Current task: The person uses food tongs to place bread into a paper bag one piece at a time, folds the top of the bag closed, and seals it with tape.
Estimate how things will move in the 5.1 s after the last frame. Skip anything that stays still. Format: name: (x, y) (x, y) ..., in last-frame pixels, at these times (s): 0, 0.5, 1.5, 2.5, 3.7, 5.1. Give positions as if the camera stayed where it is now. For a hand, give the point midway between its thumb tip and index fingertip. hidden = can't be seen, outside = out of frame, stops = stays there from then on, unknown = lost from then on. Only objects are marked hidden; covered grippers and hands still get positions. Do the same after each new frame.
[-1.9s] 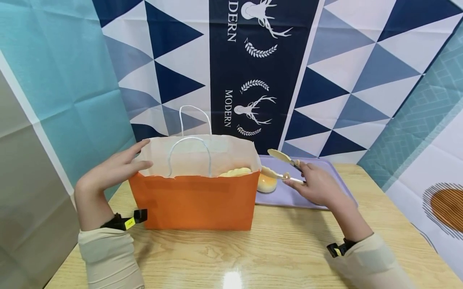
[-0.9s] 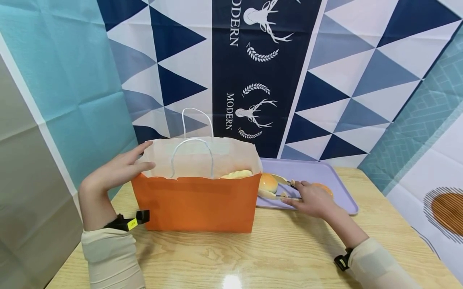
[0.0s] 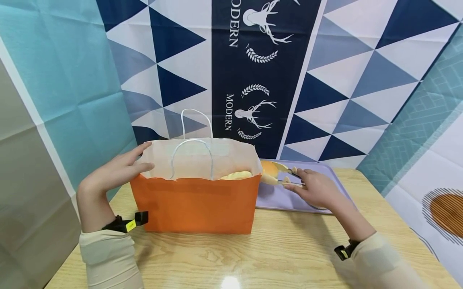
cream food tongs: (289, 176) (292, 152) (281, 135) (224, 147) (222, 146) (324, 149)
round golden bun: (269, 170) (265, 145) (246, 126) (197, 147) (204, 172) (204, 172)
right hand: (298, 178) (302, 156) (289, 139) (236, 147) (233, 147) (333, 157)

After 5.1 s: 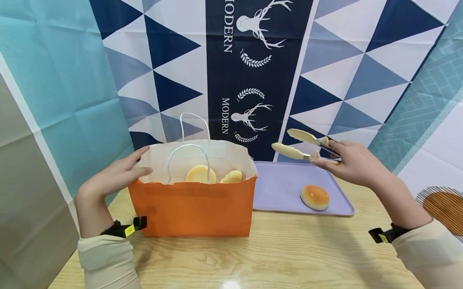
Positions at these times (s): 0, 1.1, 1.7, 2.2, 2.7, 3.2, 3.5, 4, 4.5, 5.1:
cream food tongs: (318, 149) (336, 196) (338, 201) (337, 200) (326, 185) (310, 162) (299, 147) (277, 135) (245, 135) (206, 144)
round golden bun: (315, 197) (315, 197) (315, 196) (315, 194) (304, 179) (283, 157) (271, 143) (244, 131) (213, 133) (181, 146)
right hand: (327, 157) (349, 199) (350, 205) (349, 203) (336, 189) (317, 165) (308, 151) (284, 141) (254, 138) (218, 145)

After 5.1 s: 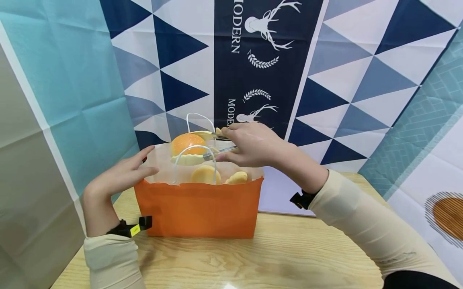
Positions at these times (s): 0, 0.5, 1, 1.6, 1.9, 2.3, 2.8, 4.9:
cream food tongs: (213, 144) (202, 147) (202, 144) (252, 132) (295, 138) (334, 153) (359, 171) (377, 210)
round golden bun: (188, 146) (179, 151) hidden hidden hidden hidden hidden hidden
right hand: (225, 145) (213, 150) (213, 147) (260, 134) (301, 142) (341, 156) (372, 174) (374, 178)

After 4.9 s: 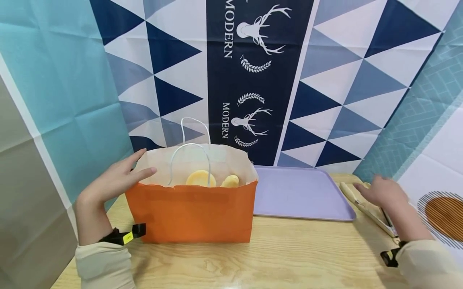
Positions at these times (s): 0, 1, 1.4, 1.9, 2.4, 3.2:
orange paper bag: (193, 204) (193, 204) (194, 208) (193, 204) (195, 187) hidden
cream food tongs: (370, 210) (382, 211) stops
round golden bun: (200, 180) (200, 180) (202, 182) (201, 178) (203, 163) hidden
left hand: (159, 158) (150, 173) (164, 198) (168, 209) (174, 196) unknown
right hand: (367, 179) (265, 191) (245, 205) (241, 207) (239, 190) unknown

